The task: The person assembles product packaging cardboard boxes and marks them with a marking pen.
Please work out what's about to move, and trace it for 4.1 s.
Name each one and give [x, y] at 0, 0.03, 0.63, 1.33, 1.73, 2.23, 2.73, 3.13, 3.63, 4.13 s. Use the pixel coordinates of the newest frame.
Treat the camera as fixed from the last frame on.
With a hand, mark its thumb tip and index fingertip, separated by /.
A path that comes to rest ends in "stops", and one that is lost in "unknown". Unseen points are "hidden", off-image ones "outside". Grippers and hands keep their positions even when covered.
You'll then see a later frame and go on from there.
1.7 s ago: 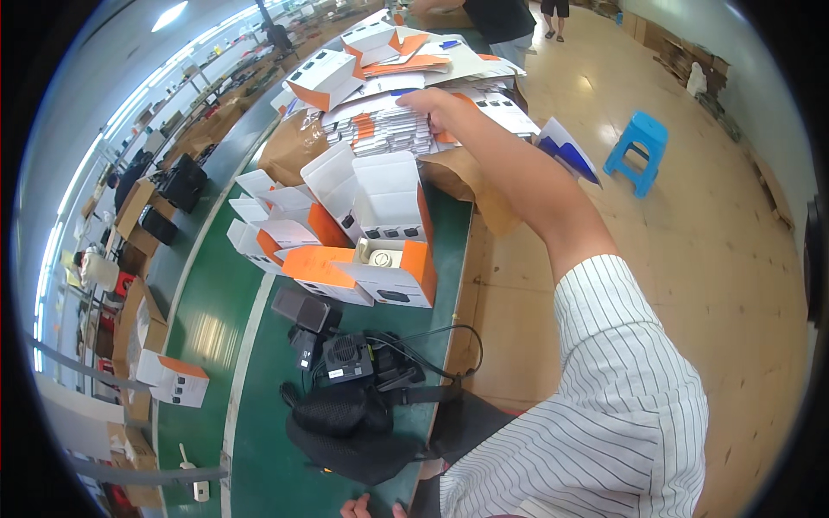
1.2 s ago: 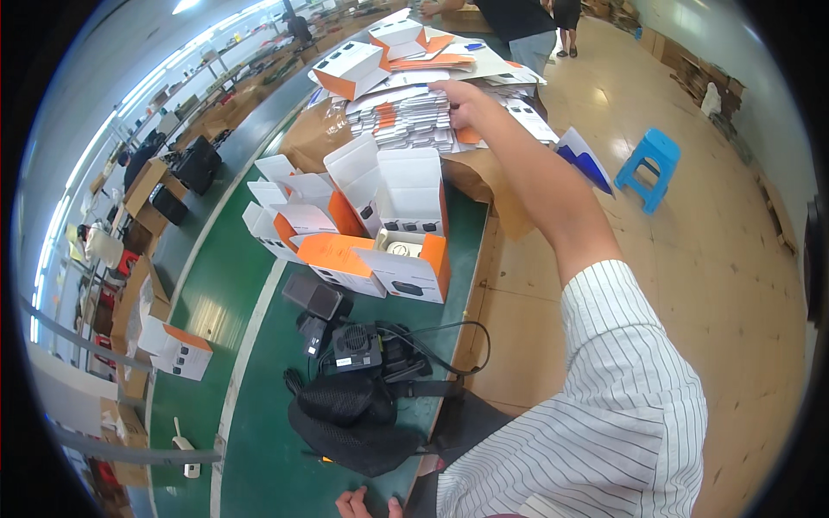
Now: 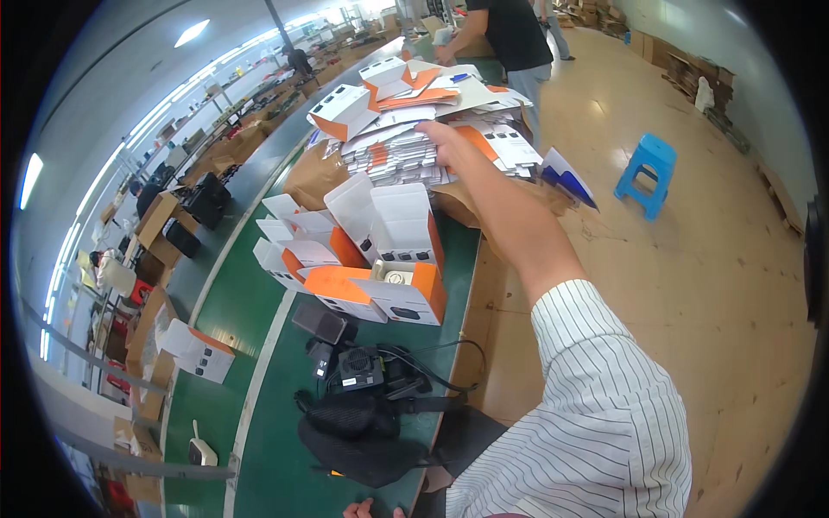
stack of flat orange-and-white boxes: [421, 93] [421, 93] [421, 93] [421, 93] [410, 88] [416, 89] [422, 87] [442, 67] [440, 53] [450, 48]
right hand: [411, 125]/[407, 131] [413, 125]/[409, 131] [420, 125]/[431, 133] [436, 63]/[441, 77] [421, 72]/[432, 87] [427, 78]/[447, 88] [425, 81]/[437, 85] [439, 63]/[464, 65] [445, 52]/[477, 47] [451, 43]/[483, 33]

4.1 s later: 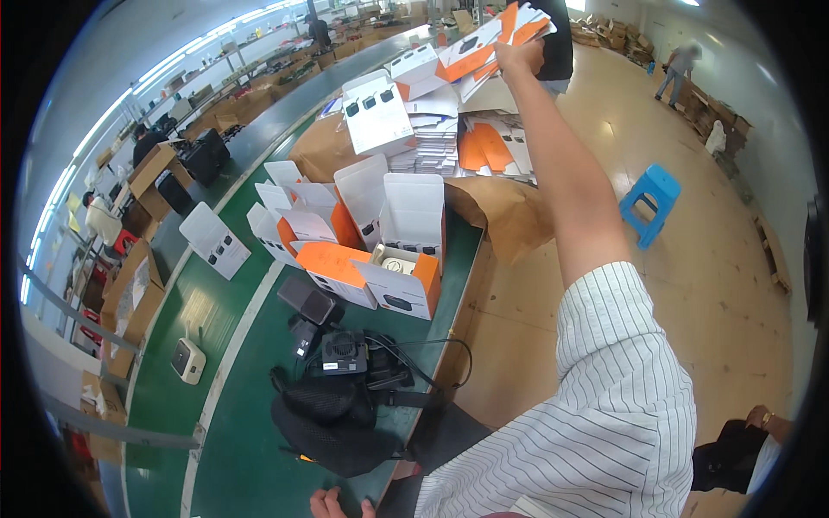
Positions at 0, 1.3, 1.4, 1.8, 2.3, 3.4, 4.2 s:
stack of flat orange-and-white boxes: [492, 45] [263, 286] [201, 421] [252, 489] [308, 497] [315, 495] [265, 454]
flat orange-and-white box: hidden [244, 268] [204, 402] [244, 509] outside outside outside
flat orange-and-white box: hidden hidden hidden hidden [252, 498] [287, 505] [233, 468]
left hand: [365, 502]/[337, 490] outside/[193, 473] outside/[202, 514] outside outside outside outside
right hand: [493, 40]/[526, 38] [377, 215]/[365, 164] [253, 385]/[234, 332] [279, 493]/[251, 460] [322, 504]/[302, 478] [319, 488]/[302, 466] [273, 449]/[262, 428]

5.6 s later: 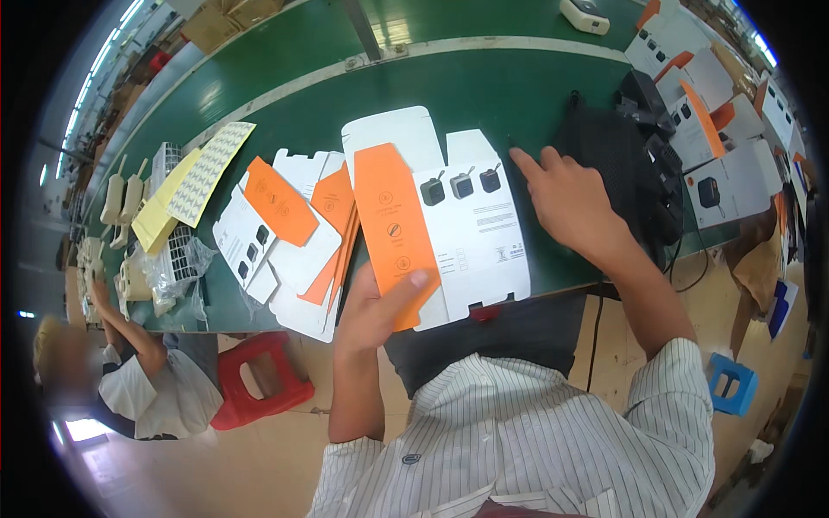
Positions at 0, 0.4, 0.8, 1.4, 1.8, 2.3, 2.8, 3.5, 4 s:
flat orange-and-white box: [434, 220] [446, 233] [454, 228] [454, 228] [454, 228] [454, 228] [454, 228] [454, 228] [453, 200]
yellow-and-black marking pen: hidden [539, 147] [549, 286] [543, 285] [549, 285] [544, 286] [543, 287] [562, 278] [524, 280]
left hand: [421, 273]/[416, 239] [444, 282]/[388, 224] [472, 330]/[452, 260] unknown
right hand: [536, 188]/[521, 154] [562, 165]/[547, 118] [496, 291]/[496, 255] [489, 283]/[494, 270] [494, 277]/[499, 267] [491, 284]/[497, 271] [489, 284]/[496, 272] [504, 271]/[506, 261] [489, 304]/[484, 229]

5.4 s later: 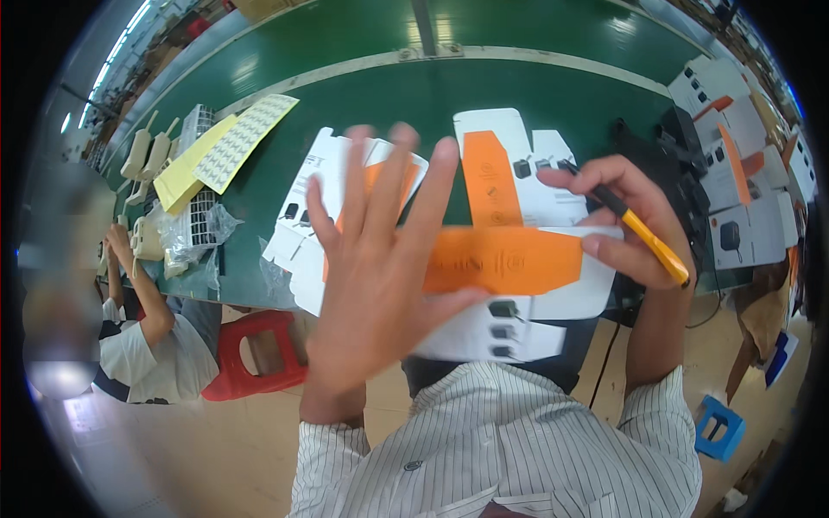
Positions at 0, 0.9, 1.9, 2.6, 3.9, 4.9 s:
flat orange-and-white box: [499, 285] [511, 211] [508, 203] [508, 203] hidden hidden
flat orange-and-white box: [317, 214] [317, 214] [317, 214] [317, 214] [499, 192] [511, 201]
yellow-and-black marking pen: [635, 227] [562, 278] [590, 273] [592, 274] [646, 262] [595, 262]
left hand: [463, 259]/[443, 160] [503, 311]/[482, 220] [496, 300]/[511, 271] [495, 301]/[511, 264] [438, 221]/[385, 167] [519, 299]/[485, 207]
right hand: [598, 243]/[575, 186] [541, 267]/[551, 219] [539, 260]/[550, 251] [551, 252]/[551, 236] [599, 220]/[623, 206] [547, 255]/[546, 241]

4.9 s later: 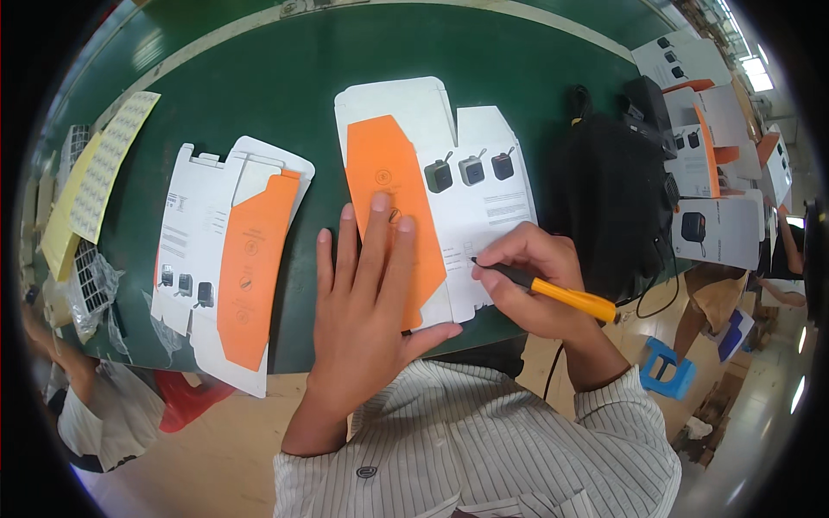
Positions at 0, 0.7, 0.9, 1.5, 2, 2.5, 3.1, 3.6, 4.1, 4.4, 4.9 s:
flat orange-and-white box: [227, 259] [227, 259] [227, 259] [227, 259] [215, 255] [500, 271] [453, 304] [561, 152] [438, 195] stops
yellow-and-black marking pen: [554, 291] [548, 298] [550, 298] [580, 326] [623, 363] [645, 316] [668, 268] [663, 301] [523, 282] [533, 300] [563, 301]
right hand: [490, 281]/[489, 261] [482, 281]/[495, 272] [484, 281]/[496, 272] [528, 288]/[527, 267] [590, 326]/[583, 292] [603, 266]/[612, 207] [625, 252]/[618, 207] [637, 231]/[668, 222] [503, 253]/[516, 208] [503, 272]/[510, 222] [492, 290]/[501, 270]

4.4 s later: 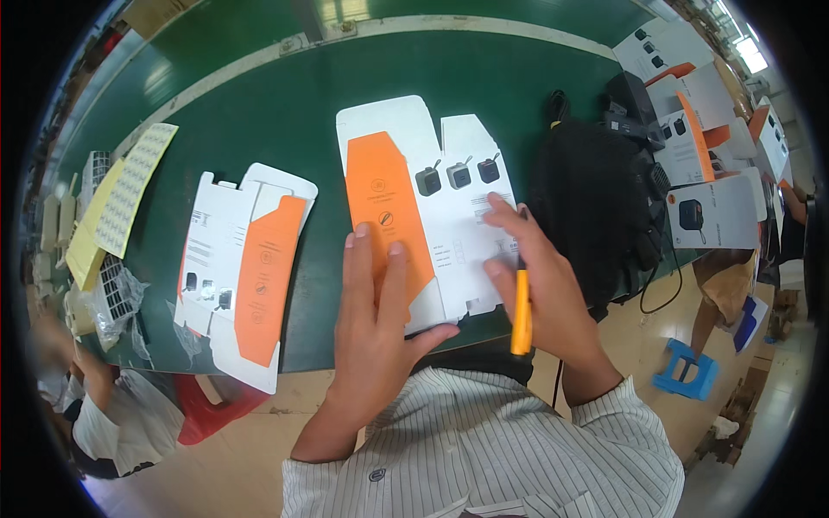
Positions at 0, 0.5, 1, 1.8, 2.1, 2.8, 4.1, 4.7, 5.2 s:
flat orange-and-white box: [242, 272] [242, 272] [242, 272] [242, 272] [245, 268] [417, 239] [427, 214] stops
yellow-and-black marking pen: [521, 295] [549, 294] [537, 296] [581, 359] [565, 361] [590, 282] [538, 298] [543, 303] [596, 335]
left hand: [448, 329]/[397, 246] [455, 332]/[416, 252] unknown
right hand: [491, 271]/[492, 224] [482, 289]/[489, 270] [473, 288]/[485, 275] [514, 325]/[519, 308] [498, 330]/[495, 313] [506, 255]/[543, 198] [473, 288]/[486, 279] [475, 292]/[485, 278] [540, 302]/[552, 276]

